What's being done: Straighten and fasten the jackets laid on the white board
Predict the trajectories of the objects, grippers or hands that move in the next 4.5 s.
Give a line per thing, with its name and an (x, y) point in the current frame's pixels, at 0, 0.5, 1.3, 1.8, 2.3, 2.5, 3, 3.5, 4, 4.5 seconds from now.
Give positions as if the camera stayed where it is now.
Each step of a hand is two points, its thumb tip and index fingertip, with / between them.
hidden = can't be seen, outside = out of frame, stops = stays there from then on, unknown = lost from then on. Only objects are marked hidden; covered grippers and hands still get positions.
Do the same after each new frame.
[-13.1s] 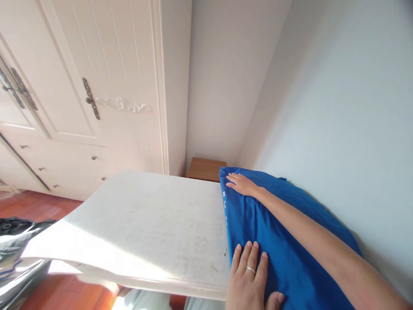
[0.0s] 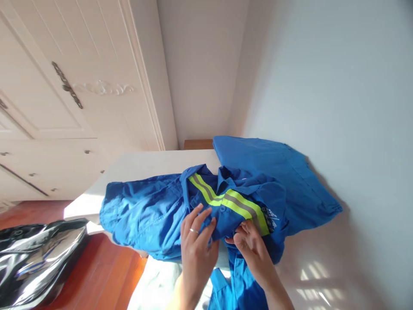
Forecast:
blue jacket with reflective stripe: (210, 215) (196, 240) (190, 264) (193, 270) (194, 270) (195, 271) stops
left hand: (210, 229)/(219, 223) (207, 247)/(203, 219) (202, 237)/(207, 224) (206, 233)/(203, 217) (201, 229)/(202, 232) (202, 230)/(202, 240) (202, 233)/(200, 241) (204, 234)/(205, 238) (201, 233)/(202, 236) (204, 234)/(207, 236)
right hand: (233, 233)/(230, 220) (224, 238)/(219, 239) (216, 220)/(209, 221) (213, 225)/(209, 229) (210, 225)/(206, 225) (210, 223)/(206, 226) (211, 228)/(207, 230) (213, 224)/(208, 227) (210, 230)/(208, 234) (211, 226)/(208, 228)

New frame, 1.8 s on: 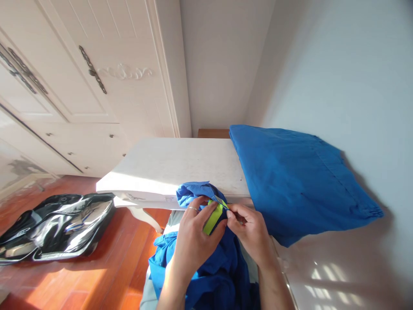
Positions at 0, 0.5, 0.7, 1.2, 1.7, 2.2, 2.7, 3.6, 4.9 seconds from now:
left hand: (221, 218)/(219, 203) (216, 214)/(218, 216) (218, 215)/(218, 224) (218, 217)/(216, 224) (220, 218)/(220, 222) (217, 217)/(218, 220) (220, 219)/(223, 220) (220, 222)/(222, 215) (179, 206)/(175, 207)
right hand: (228, 211)/(224, 215) (226, 210)/(222, 210) (226, 209)/(222, 211) (227, 214)/(223, 215) (229, 211)/(224, 213) (226, 216)/(224, 219) (227, 212)/(224, 213) (227, 217)/(224, 224) (219, 217)/(221, 222)

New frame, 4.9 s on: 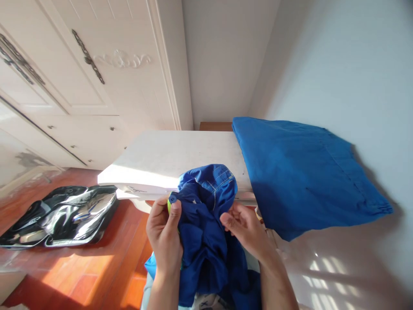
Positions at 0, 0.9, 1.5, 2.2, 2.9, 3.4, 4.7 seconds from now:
blue jacket with reflective stripe: (206, 237) (207, 239) (207, 242) (210, 243) stops
left hand: (179, 200)/(175, 201) (213, 215)/(206, 216) (211, 210)/(209, 218) (211, 212)/(213, 218) (211, 213)/(212, 220) (212, 210)/(215, 217) (219, 219)/(217, 215)
right hand: (221, 212)/(223, 216) (226, 202)/(227, 203) (211, 222)/(211, 218) (220, 214)/(219, 222) (220, 214)/(217, 218) (221, 216)/(219, 220) (222, 214)/(222, 220)

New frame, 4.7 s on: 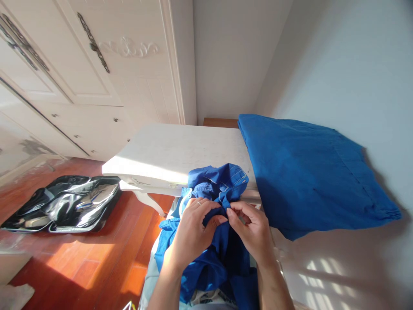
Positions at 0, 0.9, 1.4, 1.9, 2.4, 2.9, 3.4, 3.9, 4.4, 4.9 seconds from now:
blue jacket with reflective stripe: (214, 239) (210, 225) (207, 226) (204, 225) (205, 232) (207, 235) (207, 236) (210, 238) (209, 236) (208, 234)
left hand: (224, 214)/(222, 211) (173, 197)/(173, 199) (180, 205)/(179, 204) (190, 213)/(193, 197) (211, 219)/(206, 228) (212, 217)/(207, 227) (210, 220)/(211, 222) (219, 219)/(218, 214) (213, 215)/(218, 217) (213, 216)/(215, 217)
right hand: (228, 209)/(227, 215) (247, 198)/(240, 206) (206, 213)/(206, 221) (213, 213)/(215, 224) (213, 216)/(214, 223) (217, 217)/(215, 223) (218, 221)/(218, 229) (222, 213)/(220, 218) (219, 214)/(216, 216) (216, 213)/(215, 217)

